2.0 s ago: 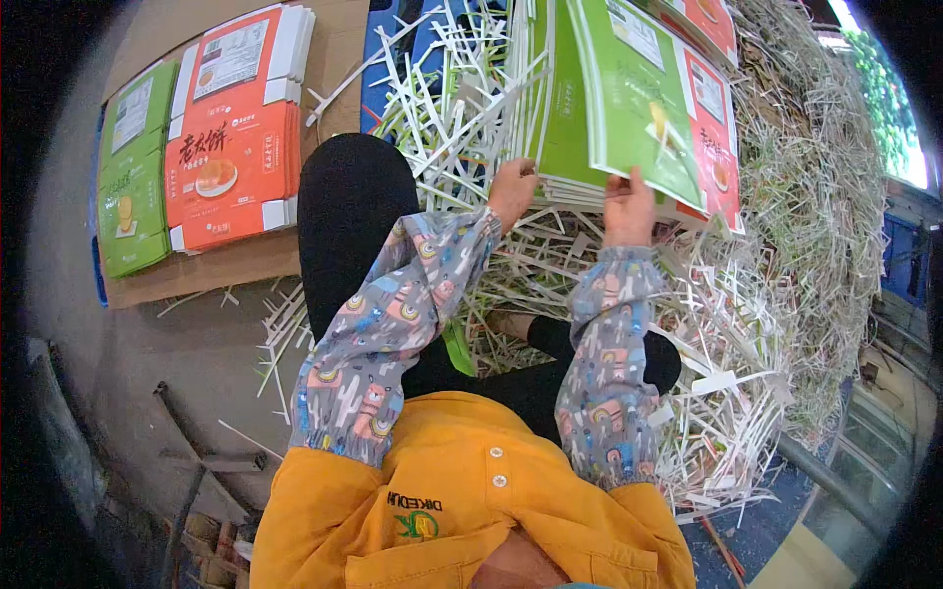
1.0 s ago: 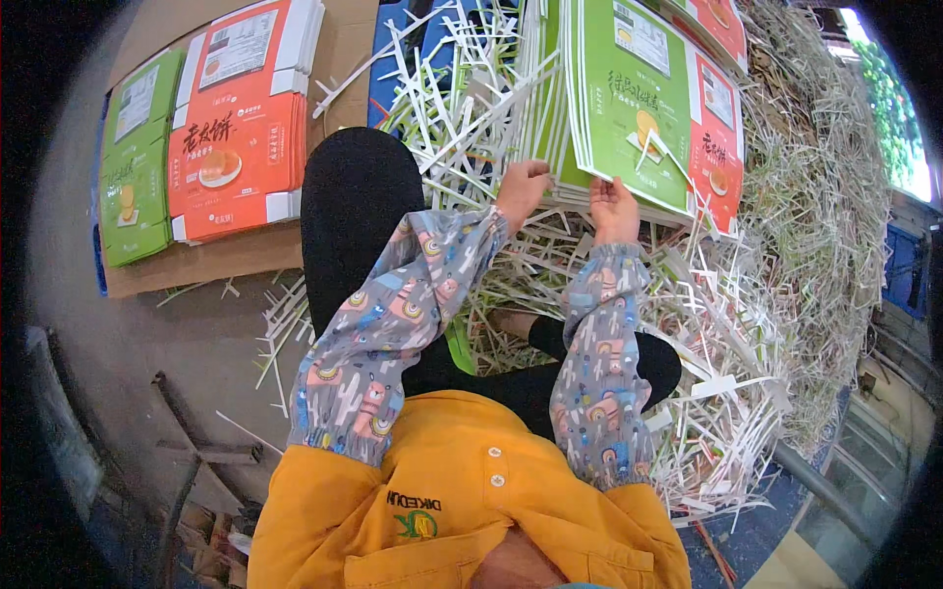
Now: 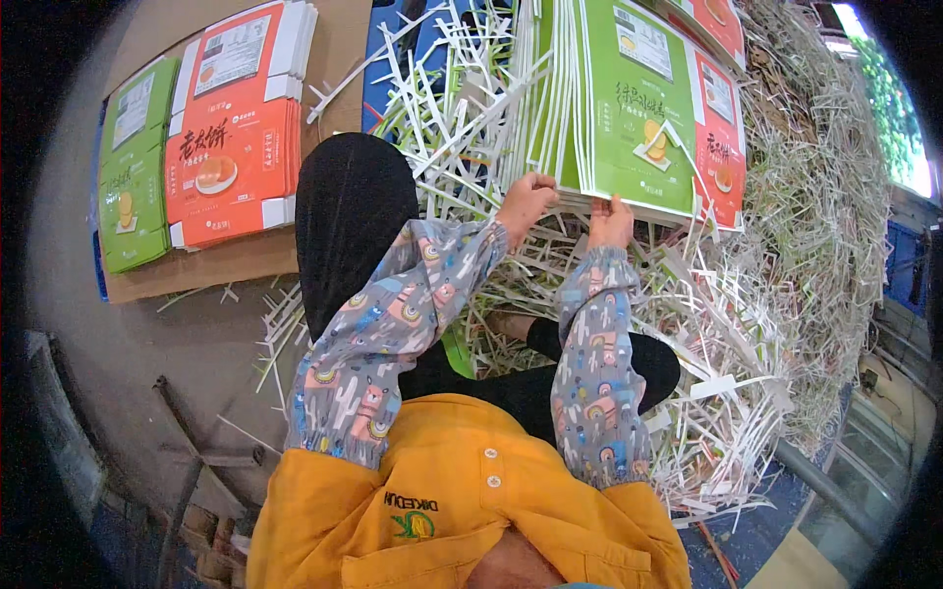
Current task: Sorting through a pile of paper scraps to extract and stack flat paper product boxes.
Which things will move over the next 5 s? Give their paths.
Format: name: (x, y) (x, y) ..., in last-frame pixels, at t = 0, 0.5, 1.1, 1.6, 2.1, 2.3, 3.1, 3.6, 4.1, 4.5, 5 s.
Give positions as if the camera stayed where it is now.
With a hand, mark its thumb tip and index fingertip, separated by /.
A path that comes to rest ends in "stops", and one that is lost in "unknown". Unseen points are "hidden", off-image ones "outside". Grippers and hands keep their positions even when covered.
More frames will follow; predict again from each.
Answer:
bunch of flat green printed box blanks: (638, 106) (629, 102) (625, 148) (586, 164) (569, 163) (571, 155) (601, 170) (606, 157) (587, 188) (594, 196) (619, 209)
bunch of flat red printed box blanks: (719, 143) (714, 142) (721, 176) (700, 189) (696, 195) (696, 185) (712, 206) (712, 208) (707, 215) (709, 220) (715, 226)
left hand: (555, 194)/(553, 184) (560, 176)/(560, 172) (521, 145)/(544, 161) (534, 191)/(529, 178) (507, 193)/(509, 182) (511, 197)/(506, 182) (533, 198)/(533, 189) (543, 194)/(544, 176) (541, 263)/(539, 250) (526, 301)/(524, 302) (453, 258)/(450, 214)
right hand: (616, 197)/(616, 191) (605, 189)/(600, 186) (610, 267)/(614, 248) (565, 270)/(562, 256) (571, 265)/(569, 254) (554, 256)/(558, 250) (620, 289)/(604, 277) (582, 282)/(578, 279) (608, 267)/(597, 251) (610, 266)/(601, 254) (650, 301)/(643, 283)

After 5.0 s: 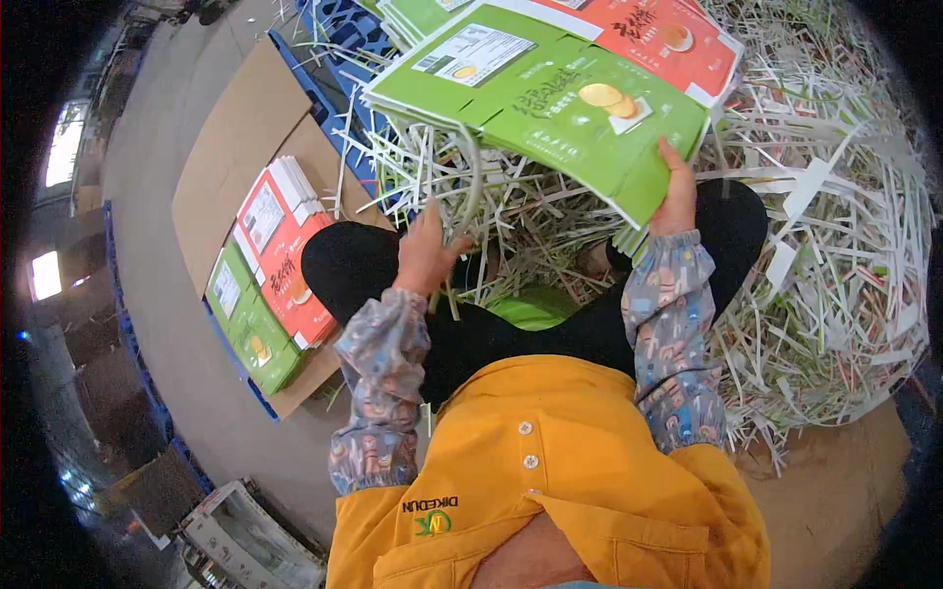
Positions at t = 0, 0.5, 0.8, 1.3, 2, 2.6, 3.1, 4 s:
bunch of flat green printed box blanks: (556, 93) (537, 102) (538, 102) (553, 102) (550, 108) (597, 102) (578, 111) (600, 143)
left hand: (460, 232)/(436, 204) (601, 233)/(570, 209) (580, 236)/(561, 218) (443, 223)/(432, 212) (472, 145)/(476, 147) (339, 176)/(346, 180) (390, 128)/(407, 142) (363, 85)/(373, 91)
right hand: (662, 141)/(649, 132) (631, 143)/(618, 137) (631, 141)/(618, 136) (663, 143)/(652, 135) (664, 146)/(652, 141) (718, 146)/(698, 140) (699, 155)/(677, 150) (717, 179)/(701, 176)

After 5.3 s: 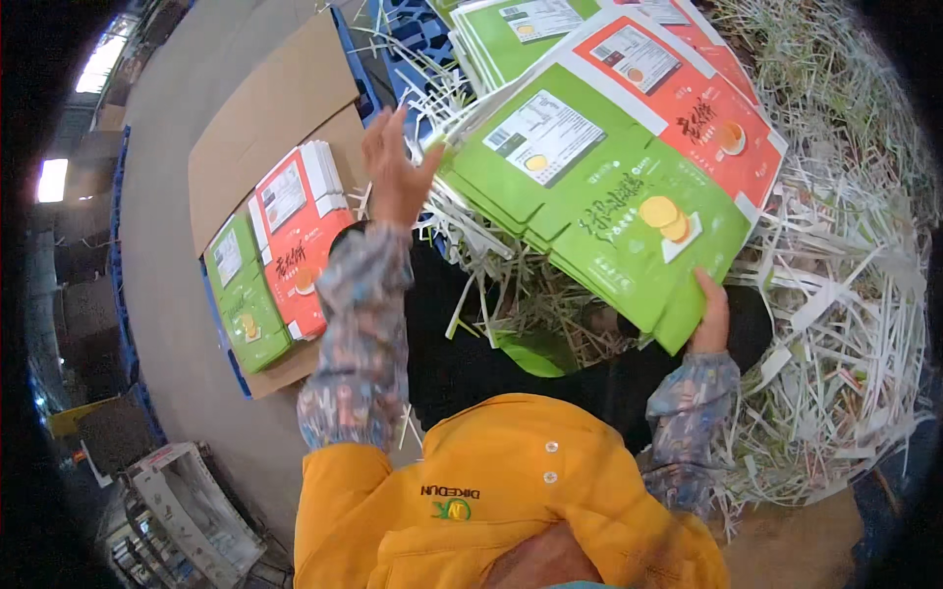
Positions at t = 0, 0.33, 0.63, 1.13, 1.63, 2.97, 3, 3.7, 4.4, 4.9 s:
bunch of flat green printed box blanks: (607, 203) (531, 197) (503, 177) (483, 177) (483, 157) (452, 155) (454, 156) (477, 163) (326, 294) (445, 65)
bunch of flat red printed box blanks: (697, 112) (679, 135) (683, 138) (657, 118) (679, 84) (644, 97) (639, 103) (632, 74) (634, 95) (634, 95)
left hand: (429, 151)/(403, 122) (521, 262)/(526, 253) (472, 247)/(472, 230) (456, 239)/(456, 226) (450, 237)/(446, 219) (387, 221)/(390, 202) (382, 221)/(386, 202) (410, 239)/(411, 218) (248, 357)/(244, 306) (384, 130)/(400, 96)
right hand: (699, 270)/(688, 260) (588, 300)/(589, 285) (689, 257)/(680, 259) (702, 189)/(713, 192) (655, 204)/(669, 177) (655, 200)/(655, 191) (646, 209)/(649, 198) (544, 94)/(541, 67) (536, 83)/(542, 77) (673, 103)/(662, 107)

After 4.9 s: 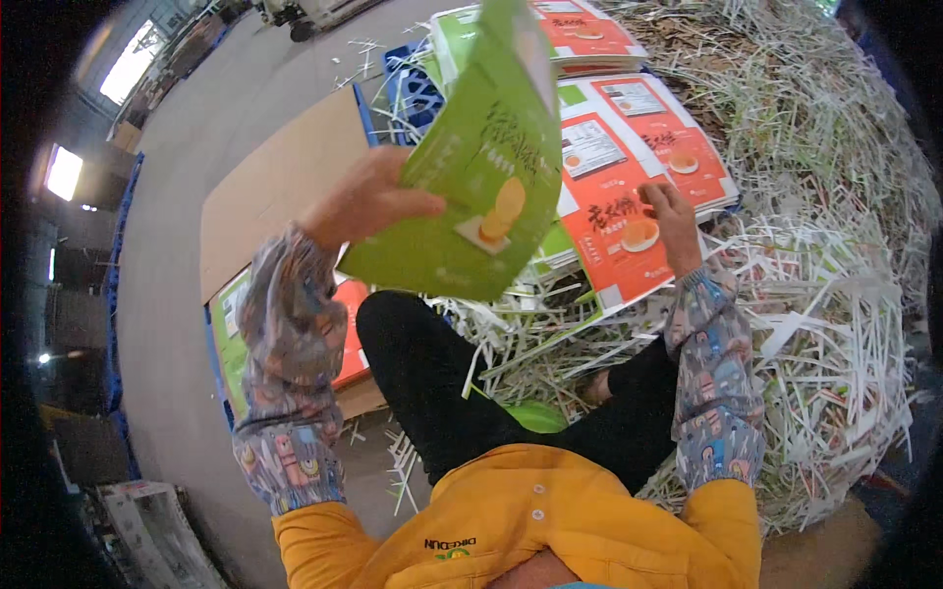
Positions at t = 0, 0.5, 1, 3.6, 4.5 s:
bunch of flat green printed box blanks: (483, 162) (606, 245) (570, 188) (274, 333) (264, 338)
bunch of flat red printed box blanks: (614, 206) (614, 206) (614, 206) (623, 191) (589, 215)
left hand: (437, 205)/(448, 182) (522, 214)/(519, 201) (505, 168)/(498, 160) (285, 389)/(285, 403) (556, 257)/(557, 251)
right hand: (649, 189)/(642, 193) (646, 196)/(655, 161) (638, 172)/(651, 149) (633, 264)/(641, 255) (611, 303)/(616, 292)

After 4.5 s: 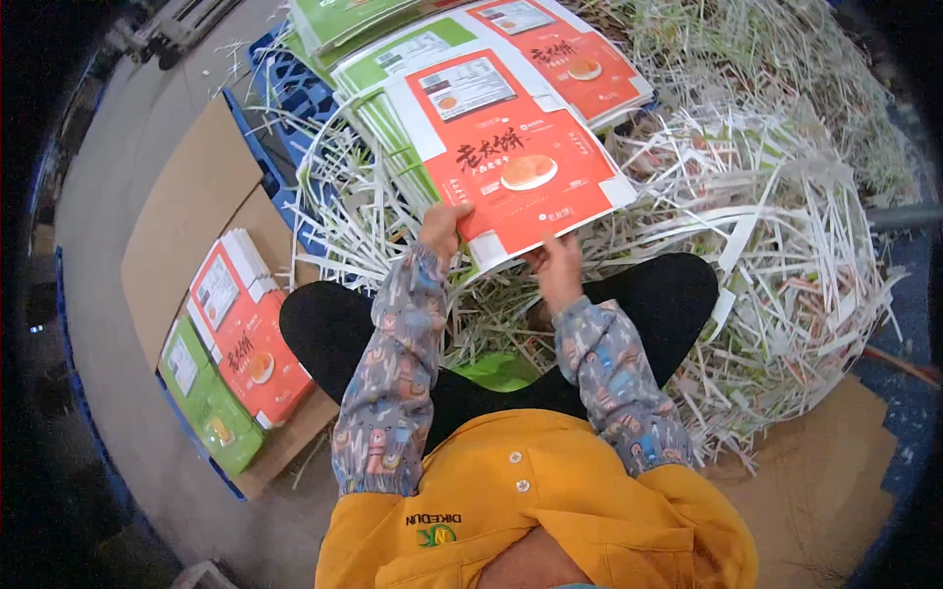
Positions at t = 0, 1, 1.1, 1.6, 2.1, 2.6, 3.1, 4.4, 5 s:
bunch of flat red printed box blanks: (495, 147) (490, 165) (493, 165) (495, 166) (491, 154) (482, 155) (502, 166) (605, 138) (614, 148)
left hand: (469, 201)/(469, 194) (465, 224)/(467, 218) (470, 221)/(472, 215) (484, 226)/(486, 218) (468, 215)/(476, 207) (459, 211)/(465, 202) (498, 225)/(502, 216) (342, 239)/(339, 228) (437, 219)/(431, 219)
right hand: (540, 234)/(544, 221) (648, 184)/(629, 178) (627, 205)/(611, 199) (603, 216)/(597, 209) (618, 218)/(604, 227) (645, 189)/(649, 198) (586, 211)/(568, 207) (709, 183)/(702, 170) (720, 204)/(714, 192)

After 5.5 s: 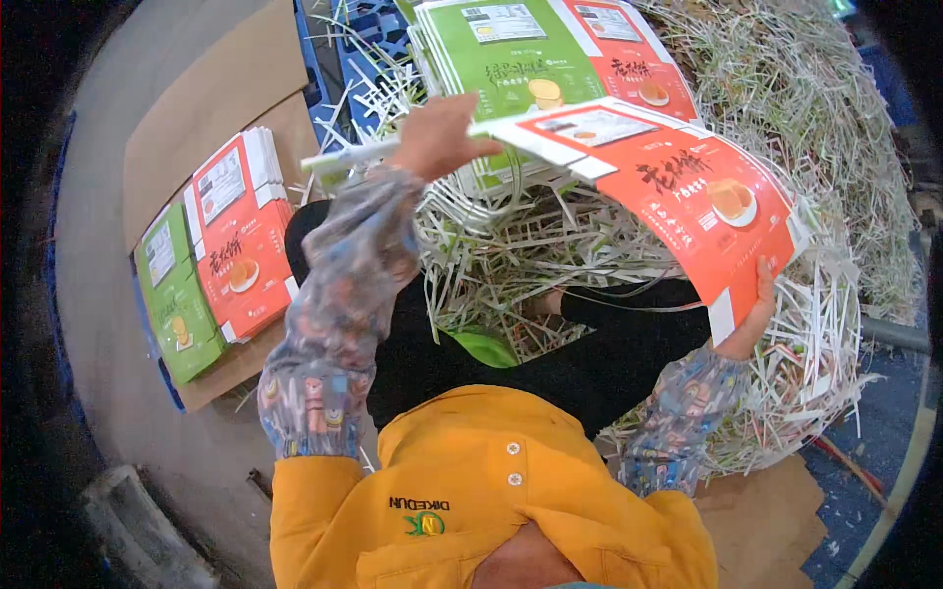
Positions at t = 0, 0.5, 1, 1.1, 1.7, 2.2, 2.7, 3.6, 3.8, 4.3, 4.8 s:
bunch of flat red printed box blanks: (670, 172) (683, 211) (627, 123) (592, 140) (530, 166) (521, 174) (501, 160) (420, 177) (422, 180) (420, 186) (397, 181)
left hand: (496, 150)/(468, 107) (473, 157)/(472, 152) (340, 21)/outside (417, 83)/(399, 42) (494, 222)/(495, 213) (477, 224)/(478, 217) (421, 191)/(428, 176) (325, 215)/(331, 197) (326, 222)/(330, 199) (323, 230)/(329, 211) (274, 223)/(287, 191)
right hand: (767, 262)/(759, 241) (784, 303)/(765, 275) (702, 247)/(685, 219) (647, 234)/(639, 220) (583, 245)/(575, 251) (609, 217)/(602, 226) (626, 244)/(617, 241) (575, 218)/(581, 196) (538, 188)/(522, 202) (523, 200)/(520, 211) (627, 187)/(626, 180)

